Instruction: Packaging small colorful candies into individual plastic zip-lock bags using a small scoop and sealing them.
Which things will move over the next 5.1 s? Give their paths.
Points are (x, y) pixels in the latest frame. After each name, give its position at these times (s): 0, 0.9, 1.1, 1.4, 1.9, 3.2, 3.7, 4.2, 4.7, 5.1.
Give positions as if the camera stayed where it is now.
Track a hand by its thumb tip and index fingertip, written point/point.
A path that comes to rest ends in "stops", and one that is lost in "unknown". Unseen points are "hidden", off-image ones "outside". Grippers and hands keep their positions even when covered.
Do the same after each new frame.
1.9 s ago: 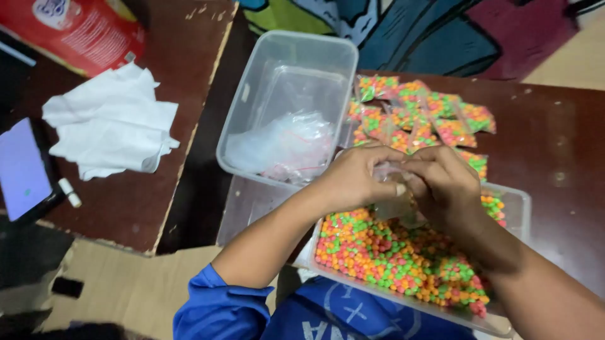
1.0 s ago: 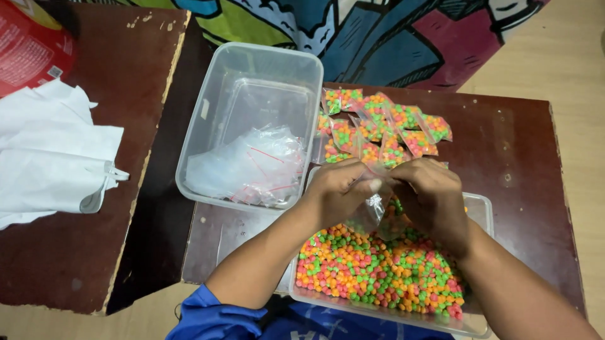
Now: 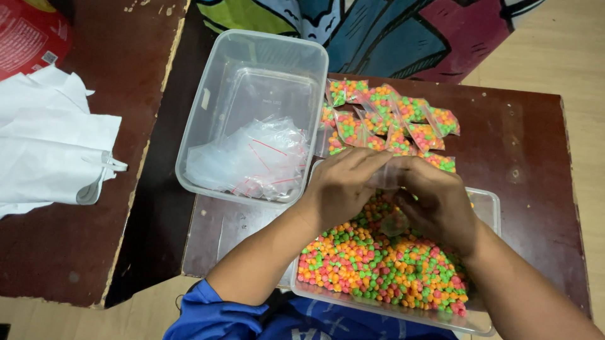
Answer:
small clear zip-lock bag: (384, 178) (387, 188) (384, 189) (382, 188) (371, 180) (379, 191) (382, 198) stops
small clear plastic scoop: (394, 224) (394, 224) (394, 224) (394, 224) (394, 224) (393, 230) (398, 222) (402, 216) (405, 221) (395, 241)
left hand: (370, 180)/(392, 154) (377, 195)/(392, 166) (385, 200)/(395, 160) (375, 201)/(385, 166) (387, 196)/(378, 167) (396, 206)/(387, 171) (374, 208)/(382, 186) (389, 216)/(371, 190) (395, 216)/(382, 179) (392, 205)/(379, 183)
right hand: (384, 188)/(381, 181) (378, 211)/(378, 197) (375, 214)/(369, 204) (382, 215)/(376, 198) (427, 188)/(423, 174) (409, 230)/(401, 223) (430, 219)/(421, 213) (415, 225)/(410, 208) (415, 217)/(411, 211) (409, 232)/(404, 225)

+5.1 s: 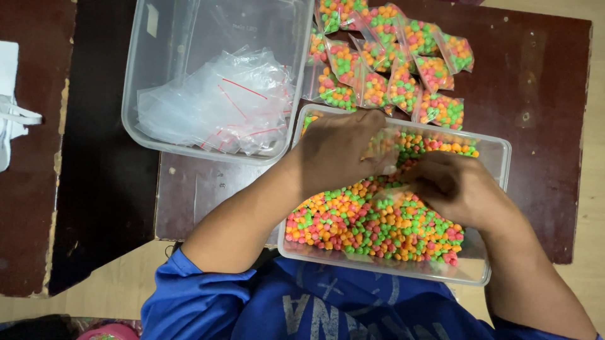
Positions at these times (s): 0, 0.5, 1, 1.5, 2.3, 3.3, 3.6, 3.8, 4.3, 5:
small clear zip-lock bag: (382, 148) (379, 151) (385, 162) (388, 166) (387, 136) (385, 145) (386, 148) (385, 150) (389, 157) (389, 157)
small clear plastic scoop: (394, 195) (410, 181) (406, 155) (405, 157) (430, 146) (393, 199) (396, 196) (404, 188) (410, 154) (417, 148)
left hand: (396, 157)/(381, 131) (376, 159)/(368, 136) (391, 187)/(389, 134) (384, 195)/(385, 148) (402, 156)/(397, 114) (390, 156)/(395, 117) (375, 161)/(389, 121) (371, 159)/(390, 131) (373, 165)/(392, 136) (383, 173)/(394, 139)
right hand: (410, 186)/(405, 178) (442, 164)/(436, 163) (440, 153)/(437, 148) (436, 155)/(435, 150) (478, 148)/(469, 155) (409, 194)/(410, 195) (409, 186)/(421, 186) (440, 176)/(434, 177) (445, 147)/(444, 150) (442, 151)/(443, 148)

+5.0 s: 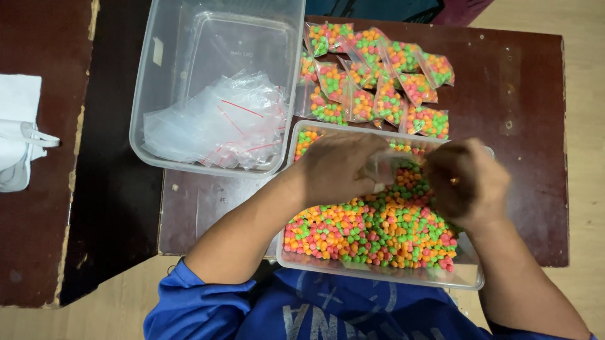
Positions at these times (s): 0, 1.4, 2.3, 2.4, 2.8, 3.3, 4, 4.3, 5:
small clear zip-lock bag: (379, 168) (374, 161) (374, 154) (370, 145) (370, 143) (371, 147) (371, 156) (376, 163) (373, 150)
small clear plastic scoop: (405, 159) (409, 175) (420, 150) (409, 153) (396, 171) (381, 193) (413, 172) (398, 158) (399, 152)
left hand: (374, 183)/(383, 151) (366, 173)/(376, 145) (387, 171)/(384, 135) (385, 161)/(382, 126) (384, 158)/(380, 120) (383, 157)/(383, 128) (380, 166)/(379, 140) (377, 172)/(376, 146) (380, 159)/(381, 126)
right hand: (429, 161)/(429, 158) (446, 168)/(437, 172) (473, 144)/(481, 152) (445, 152)/(447, 157) (380, 180)/(385, 174) (391, 185)/(388, 192) (455, 160)/(442, 168) (426, 149)/(426, 149) (407, 163)/(409, 161)

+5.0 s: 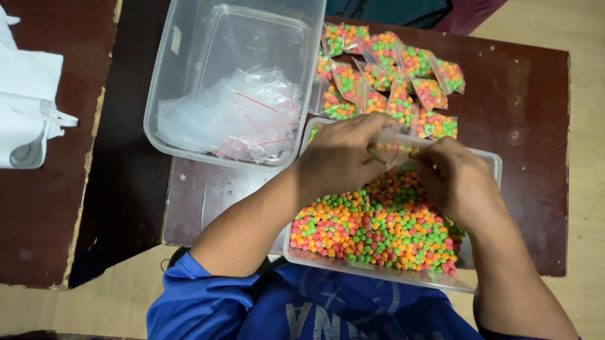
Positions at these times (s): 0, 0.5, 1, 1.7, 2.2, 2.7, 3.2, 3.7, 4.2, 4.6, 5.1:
small clear plastic scoop: (408, 154) (388, 189) (389, 190) (412, 189) (413, 158) (390, 191) (376, 223) (383, 203) (389, 187) (388, 195) (406, 183)
left hand: (393, 159)/(396, 126) (396, 159)/(392, 128) (392, 157)/(391, 128) (391, 162)/(391, 130) (391, 171)/(384, 145) (399, 159)/(398, 130) (392, 155)/(393, 119) (384, 159)/(392, 121) (386, 158)/(392, 125) (394, 157)/(391, 126) (389, 157)/(391, 128)
right hand: (416, 165)/(418, 163) (408, 179)/(416, 192) (402, 186)/(404, 191) (448, 178)/(439, 180) (444, 157)/(443, 157) (424, 185)/(426, 183) (388, 216)/(400, 219) (409, 171)/(412, 173) (408, 179)/(418, 191) (406, 187)/(402, 193) (433, 168)/(439, 179)

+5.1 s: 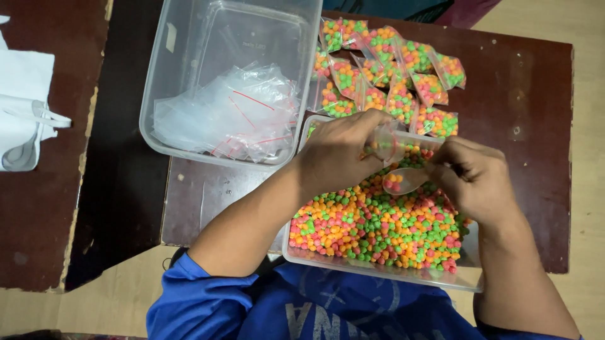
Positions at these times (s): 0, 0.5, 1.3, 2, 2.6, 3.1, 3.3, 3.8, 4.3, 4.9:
small clear zip-lock bag: (382, 144) (384, 154) (382, 144) (382, 145) (383, 147) (383, 157) (382, 158) (386, 147) (382, 140) (382, 144)
small clear plastic scoop: (406, 180) (421, 151) (406, 145) (395, 191) (392, 187) (425, 152) (414, 148) (432, 141) (383, 178) (391, 194)
left hand: (388, 155)/(391, 125) (387, 166)/(390, 133) (397, 162)/(396, 124) (394, 157)/(394, 125) (396, 159)/(391, 129) (378, 167)/(388, 144) (375, 170)/(386, 141) (398, 160)/(395, 133) (383, 152)/(393, 120) (383, 156)/(389, 123)
right hand: (433, 165)/(439, 176) (457, 143)/(450, 154) (442, 158)/(437, 157) (397, 189)/(413, 198) (417, 178)/(420, 189) (465, 147)/(461, 158) (467, 143)/(461, 161) (476, 140)/(475, 157) (399, 177)/(396, 174) (417, 180)/(414, 184)

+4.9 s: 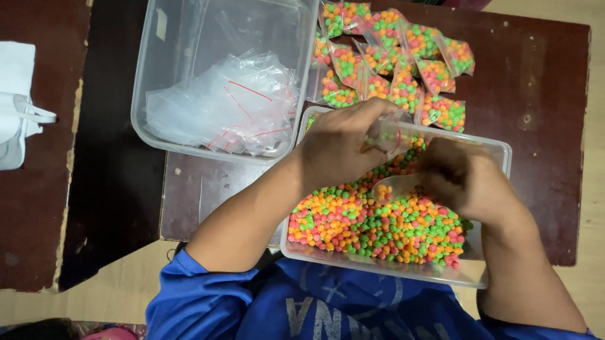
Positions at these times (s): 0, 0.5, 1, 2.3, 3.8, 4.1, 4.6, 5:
small clear zip-lock bag: (386, 137) (385, 152) (386, 150) (382, 127) (388, 143) (384, 150) (387, 157) (391, 155)
small clear plastic scoop: (395, 188) (425, 150) (422, 137) (409, 193) (413, 179) (430, 167) (412, 152) (415, 144)
left hand: (387, 150)/(394, 115) (385, 162)/(392, 128) (393, 156)/(399, 129) (402, 140)/(396, 100) (400, 157)/(395, 135) (380, 158)/(393, 135) (382, 168)/(391, 143) (387, 189)/(396, 138)
right hand: (422, 173)/(419, 178) (469, 143)/(461, 149) (480, 135)/(471, 145) (443, 183)/(445, 192) (446, 164)/(442, 168) (467, 148)/(463, 162) (450, 136)/(451, 148) (451, 138)/(449, 144)

